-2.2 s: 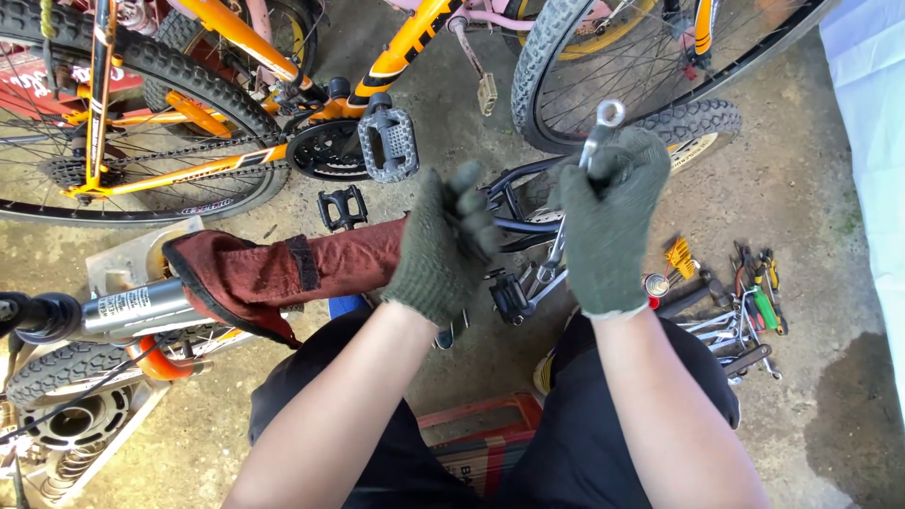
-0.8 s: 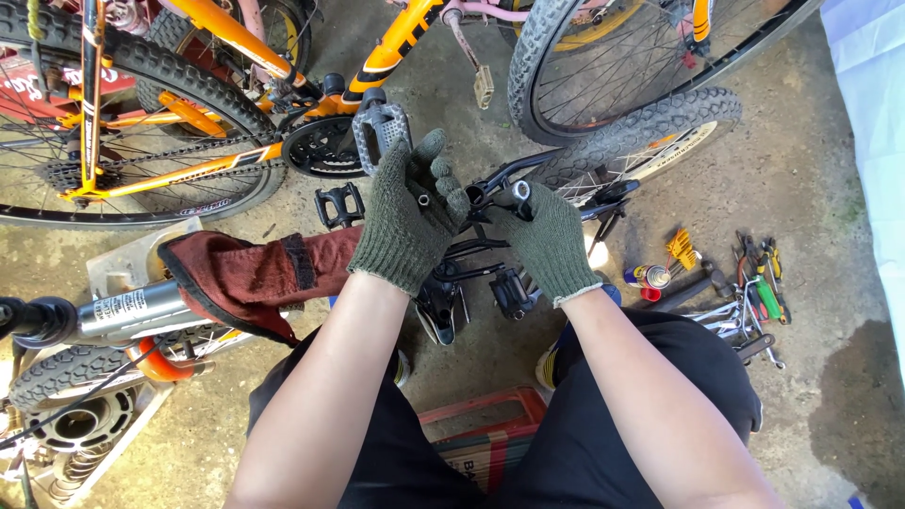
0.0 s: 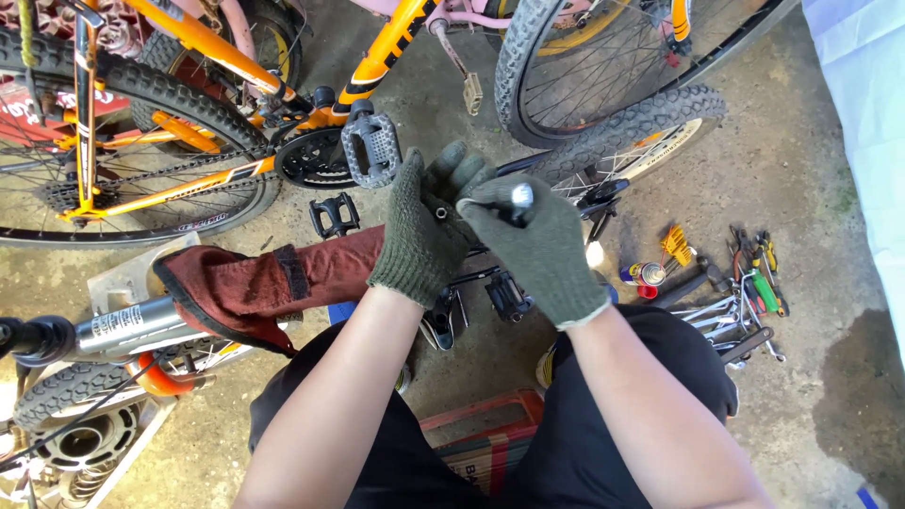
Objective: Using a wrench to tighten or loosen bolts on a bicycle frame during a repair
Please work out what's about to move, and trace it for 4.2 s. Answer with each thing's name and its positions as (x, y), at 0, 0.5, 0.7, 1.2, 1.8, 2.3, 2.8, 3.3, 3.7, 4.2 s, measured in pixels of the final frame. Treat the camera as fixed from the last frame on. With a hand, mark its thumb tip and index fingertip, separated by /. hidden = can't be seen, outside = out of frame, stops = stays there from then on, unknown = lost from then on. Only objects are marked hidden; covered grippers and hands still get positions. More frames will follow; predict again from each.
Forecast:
silver wrench: (519, 204) (514, 207) (546, 178) (498, 172) (504, 153) (504, 198) (505, 178) (500, 219) (503, 236) (497, 276)
small nuts and washers: (441, 212) (440, 201) (421, 194) (419, 204) (425, 213) (437, 213) (440, 221) (457, 233) (466, 234) hidden
metal bolt: hidden hidden hidden hidden hidden (478, 152) (456, 168) (466, 204) (484, 215) (460, 262)
left hand: (410, 151)/(452, 147) (419, 150)/(447, 158) (399, 146)/(423, 162) (397, 161)/(426, 164) (397, 168)/(428, 171) (430, 172)/(446, 177) (435, 171)/(449, 177) (448, 172)/(475, 189) (444, 178)/(483, 186) (458, 198)/(495, 192)
right hand: (470, 218)/(486, 185) (464, 215)/(478, 192) (499, 178)/(507, 171) (467, 183)/(477, 188) (468, 156)/(473, 157) (503, 133)/(489, 141) (448, 179)/(459, 149) (460, 216)/(465, 184) (478, 224)/(477, 204) (450, 272)/(453, 240)

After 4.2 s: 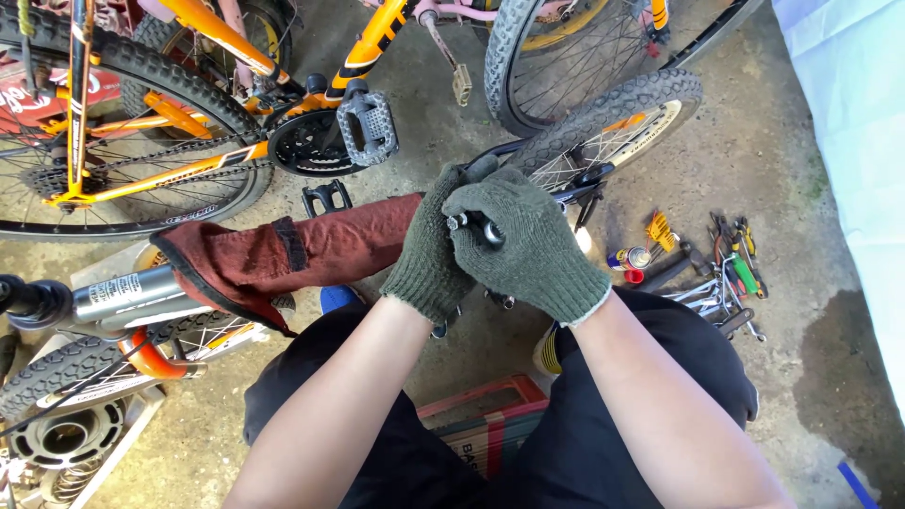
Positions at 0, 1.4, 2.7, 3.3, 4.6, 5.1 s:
silver wrench: (491, 235) (534, 219) (516, 233) (517, 227) (533, 218) (548, 213)
metal bolt: (455, 222) (478, 209) (480, 221) (493, 223) hidden hidden
left hand: (451, 169)/(487, 163) (450, 169)/(485, 162) (466, 175)/(501, 174) (467, 176)/(499, 178) (475, 184)/(519, 202) (488, 186)/(509, 197)
right hand: (446, 233)/(448, 201) (475, 216)/(485, 190) (479, 238)/(479, 213) (490, 241)/(493, 219) (482, 226)/(496, 192) (487, 215)/(505, 181)

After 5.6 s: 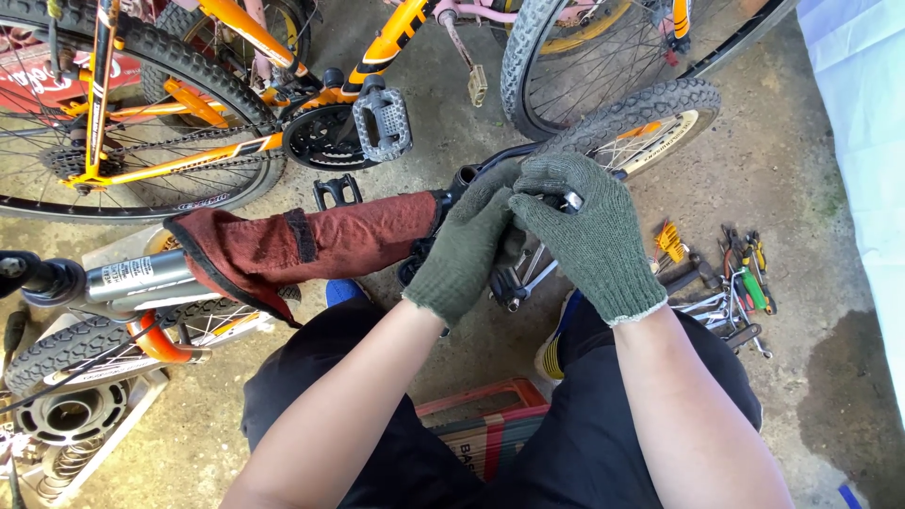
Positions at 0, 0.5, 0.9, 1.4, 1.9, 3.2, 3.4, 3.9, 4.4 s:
silver wrench: (563, 215) (565, 215) (564, 214) (580, 229) (581, 218) (447, 240) (420, 254) (418, 259) (428, 260)
metal bolt: hidden hidden hidden hidden (512, 206) (418, 274) (394, 289) (394, 293) (407, 290)
left hand: (508, 194)/(513, 167) (502, 191)/(495, 160) (504, 198)/(517, 178) (522, 214)/(527, 176) (521, 212)/(528, 177) (398, 223)/(413, 235) (354, 258)/(370, 279) (378, 289)/(388, 284) (379, 285)/(394, 283)
right hand: (503, 199)/(524, 171) (511, 200)/(525, 168) (515, 198)/(529, 166) (527, 201)/(532, 171) (525, 191)/(541, 163) (407, 252)/(403, 233) (387, 272)/(381, 254) (392, 270)/(382, 256) (398, 271)/(390, 257)

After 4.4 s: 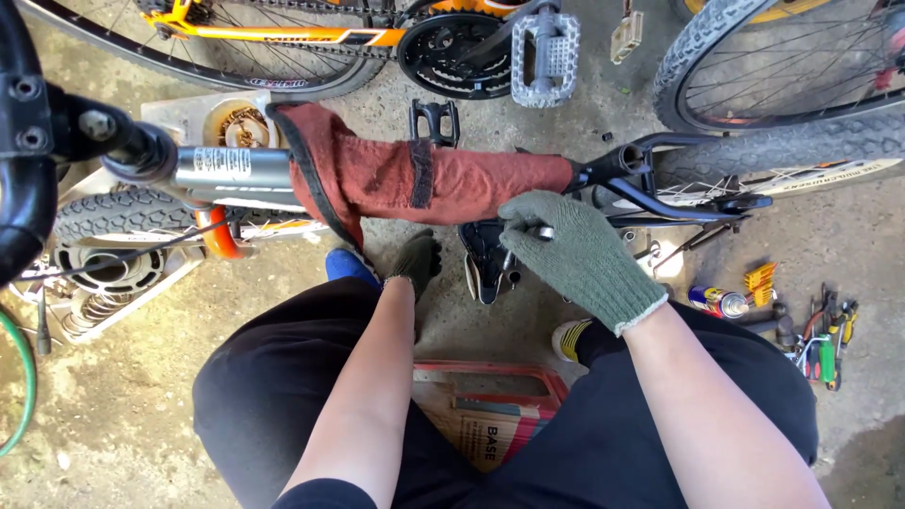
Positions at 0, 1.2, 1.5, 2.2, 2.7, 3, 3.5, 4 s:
silver wrench: (544, 235) (531, 227) (532, 227) (494, 239) (492, 230) (491, 222) (488, 216) hidden
metal bolt: (508, 260) (494, 241) hidden hidden hidden hidden hidden hidden
left hand: (424, 229)/(438, 232) (440, 251)/(431, 237) (432, 244)/(420, 237) (476, 249)/(477, 237) (467, 265)/(466, 261) (483, 278)/(484, 274) (473, 246)/(469, 224) (450, 230)/(451, 222)
right hand: (506, 236)/(501, 217) (501, 226)/(495, 205) (500, 224)/(495, 209) (460, 245)/(475, 242) (472, 231)/(478, 231) (476, 234)/(479, 219) (469, 215)/(471, 209) (477, 218)/(484, 211)

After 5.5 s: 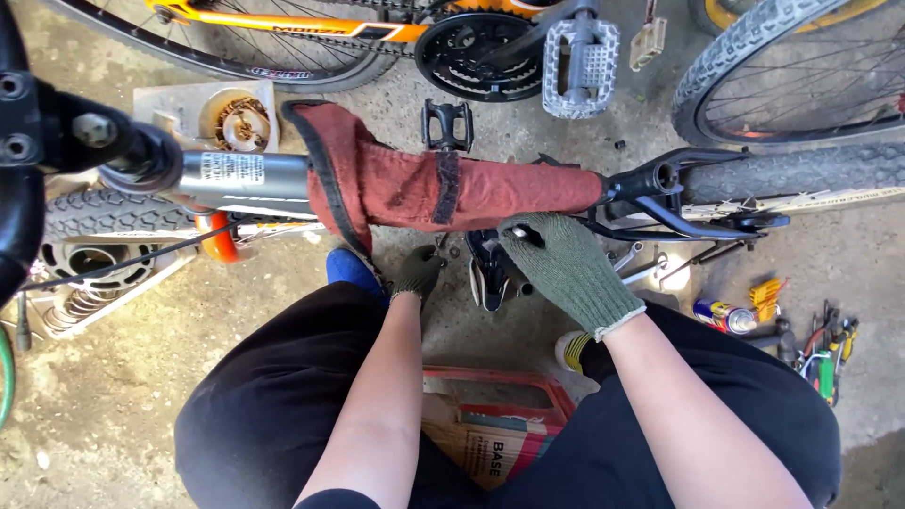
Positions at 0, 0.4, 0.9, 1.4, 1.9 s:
silver wrench: (520, 235) (538, 232) (598, 293) hidden hidden
black and white bicycle saddle with post: (489, 270) (497, 268) (496, 258) (504, 259) (509, 269)
left hand: (442, 256)/(434, 249) (491, 271)/(489, 244) (519, 291)/(527, 273) (535, 298)/(535, 284) (532, 307)/(532, 300)
right hand: (510, 244)/(505, 236) (513, 244)/(527, 235) (589, 291)/(594, 283) (550, 311)/(560, 317) (558, 299)/(553, 279)

